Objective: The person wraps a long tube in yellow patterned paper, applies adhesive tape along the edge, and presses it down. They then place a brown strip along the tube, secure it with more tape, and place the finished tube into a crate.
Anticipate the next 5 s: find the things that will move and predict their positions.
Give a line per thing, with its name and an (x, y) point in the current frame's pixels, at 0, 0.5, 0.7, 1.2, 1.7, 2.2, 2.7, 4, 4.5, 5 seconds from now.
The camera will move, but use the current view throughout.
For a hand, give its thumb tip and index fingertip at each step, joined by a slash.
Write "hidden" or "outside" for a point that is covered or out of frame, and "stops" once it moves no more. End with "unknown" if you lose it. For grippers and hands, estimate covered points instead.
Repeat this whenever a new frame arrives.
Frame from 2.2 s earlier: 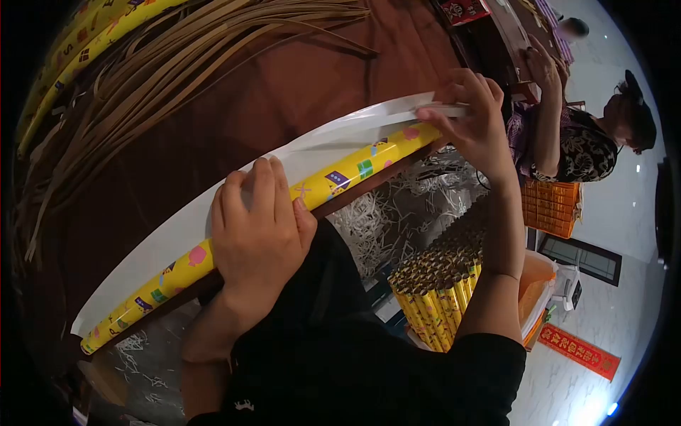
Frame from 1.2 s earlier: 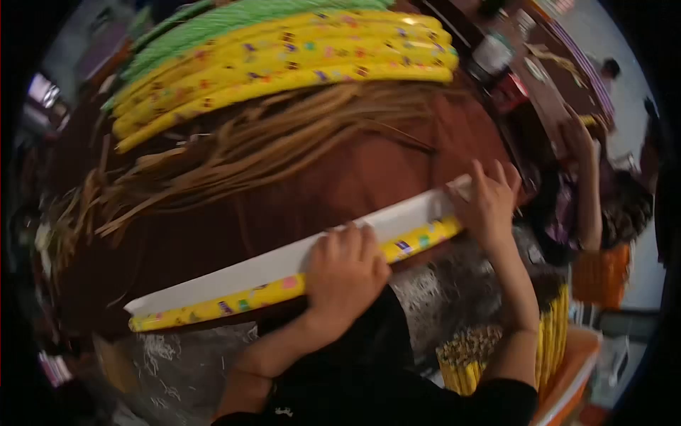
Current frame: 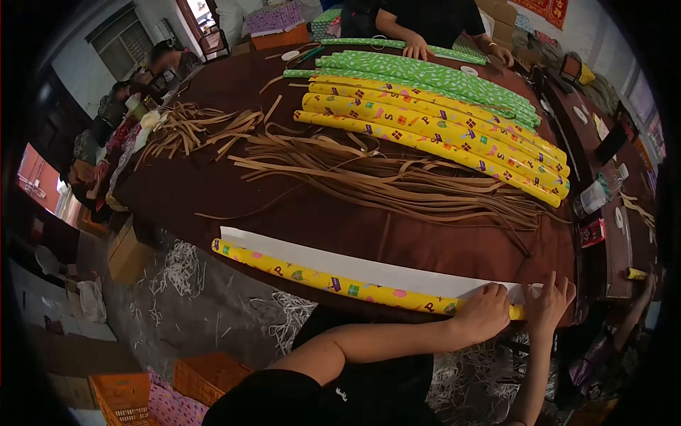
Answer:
tube in yellow patterned wrapping paper: (367, 292) (369, 294) (373, 295) (451, 305) (454, 305) (461, 308) (466, 310) (369, 286) stops
white adhesive tape roll: (536, 289) (538, 289) (543, 293) (567, 305) (556, 293) (558, 298) (567, 286) (567, 284) (557, 291) (557, 290)
left hand: (505, 315)/(499, 300) (519, 307)/(515, 298) (515, 310)/(509, 302) (518, 309)/(515, 297) (520, 308)/(514, 296) (537, 290)/(534, 280) (541, 287)/(538, 286) stops
right hand: (530, 286)/(554, 271) (532, 289)/(552, 274) (538, 295)/(557, 278) (554, 296)/(572, 293) (551, 287)/(566, 280) (551, 290)/(567, 289) (559, 302)/(567, 287) (547, 293)/(552, 289) stops

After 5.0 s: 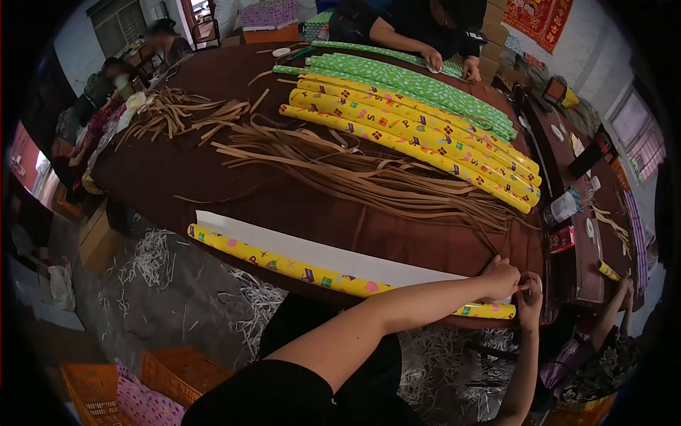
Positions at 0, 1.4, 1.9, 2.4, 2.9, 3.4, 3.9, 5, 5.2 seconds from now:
tube in yellow patterned wrapping paper: (340, 282) (395, 293) (403, 295) (402, 294) (405, 293) (338, 282) (338, 280) (346, 281) (346, 281)
left hand: (513, 289)/(508, 290) (513, 287)/(510, 284) (513, 286)/(510, 281) (512, 284)/(507, 282) (512, 287)/(511, 288) (513, 288)/(510, 289) (514, 289)/(521, 277) (453, 351)/(467, 332) (340, 294)/(348, 266)
right hand: (515, 293)/(522, 290) (520, 291)/(520, 286) (516, 291)/(518, 285) (521, 289)/(523, 290) (526, 286)/(528, 268) (529, 288)/(538, 266) (527, 287)/(554, 259) (456, 311)/(460, 297) (456, 308)/(468, 295)

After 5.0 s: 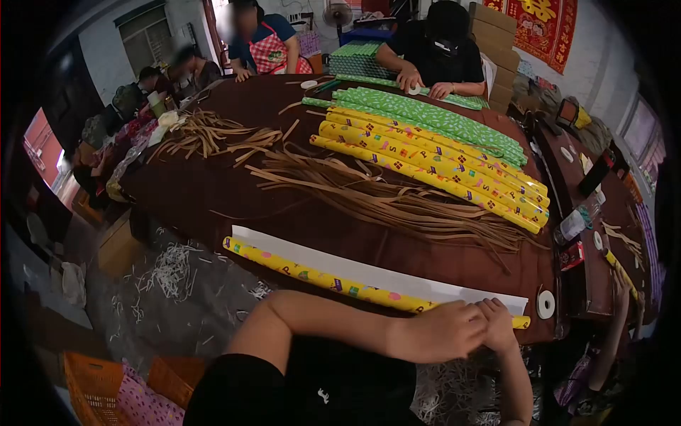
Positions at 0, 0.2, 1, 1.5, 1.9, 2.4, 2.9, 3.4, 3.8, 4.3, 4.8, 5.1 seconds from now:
tube in yellow patterned wrapping paper: (367, 293) (367, 292) (375, 294) (372, 293) (374, 296) (376, 293) (381, 301) (382, 299) (385, 298) (390, 300) (386, 299) (379, 299)
left hand: (464, 355)/(476, 336) (362, 304)/(370, 278) (352, 299)/(361, 277) (354, 302)/(364, 279) (350, 298)/(354, 283) (340, 288)/(331, 275) (260, 240)/(257, 223) (249, 240)/(247, 217) (250, 243)/(247, 218) (259, 243)/(248, 218) stops
right hand: (468, 324)/(472, 310) (468, 320)/(478, 307) (484, 329)/(496, 309) (401, 273)/(408, 256) (268, 239)/(265, 226) (264, 241)/(265, 234) (262, 239)/(266, 231) (268, 243)/(265, 237) (264, 242)/(266, 239) (261, 242)/(269, 241) (263, 239)/(269, 236) (262, 238)/(267, 235)

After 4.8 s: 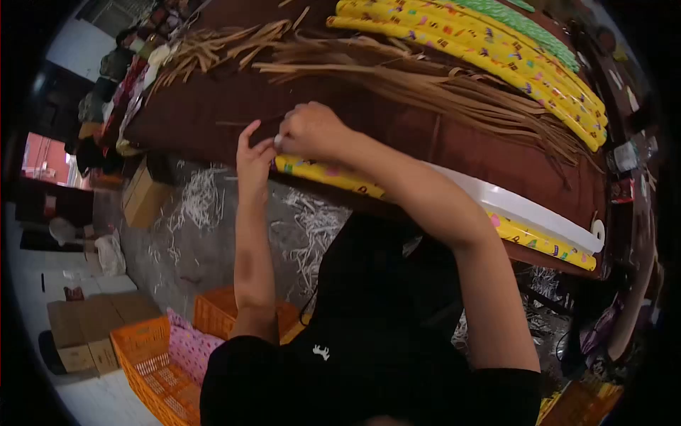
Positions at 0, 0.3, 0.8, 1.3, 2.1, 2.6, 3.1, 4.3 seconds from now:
tube in yellow patterned wrapping paper: (442, 206) (436, 206) (434, 204) (436, 206) (438, 205) hidden hidden (517, 234)
white tape backing strip: hidden (278, 141) (277, 141) (288, 121) (417, 98) hidden hidden hidden
left hand: (276, 148)/(258, 123) (280, 147)/(261, 122) (280, 148)/(265, 124) (282, 146)/(268, 124) (403, 206)/(409, 184) unknown
right hand: (283, 144)/(291, 138) (282, 142)/(288, 138) (284, 145)/(294, 140) (292, 123)/(298, 122) (336, 24)/(341, 21) unknown

